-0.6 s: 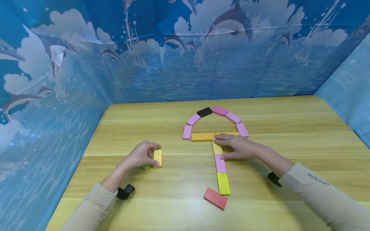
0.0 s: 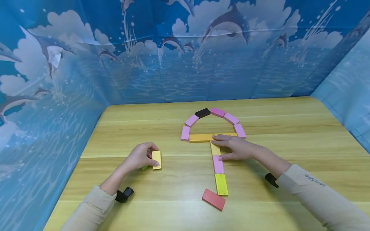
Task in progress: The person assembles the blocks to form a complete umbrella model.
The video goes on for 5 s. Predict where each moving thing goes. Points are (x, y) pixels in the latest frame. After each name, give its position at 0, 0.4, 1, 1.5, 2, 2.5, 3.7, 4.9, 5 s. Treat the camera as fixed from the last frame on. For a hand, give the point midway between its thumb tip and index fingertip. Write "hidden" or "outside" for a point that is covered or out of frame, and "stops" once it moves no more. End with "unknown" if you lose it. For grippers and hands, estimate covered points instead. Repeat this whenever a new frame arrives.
pale yellow rectangular block: (157, 160) (160, 161) (176, 165) (189, 176) (194, 181) (196, 183) stops
left hand: (164, 158) (168, 156) (183, 158) (195, 169) (200, 174) (203, 176) (203, 177) (167, 156) (161, 155)

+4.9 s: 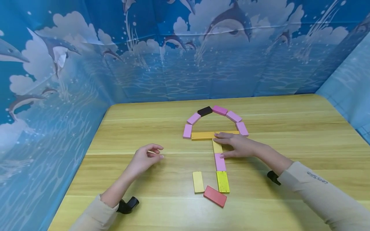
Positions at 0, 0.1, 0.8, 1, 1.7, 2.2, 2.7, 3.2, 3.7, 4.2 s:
small green cube block: hidden hidden (147, 159) (146, 159) (146, 160) (147, 160) (150, 156) (154, 154) (161, 153) (173, 154)
left hand: (169, 153) (163, 152) (151, 156) (152, 158) (153, 162) (154, 162) (156, 158) (160, 156) (168, 156) (180, 156)

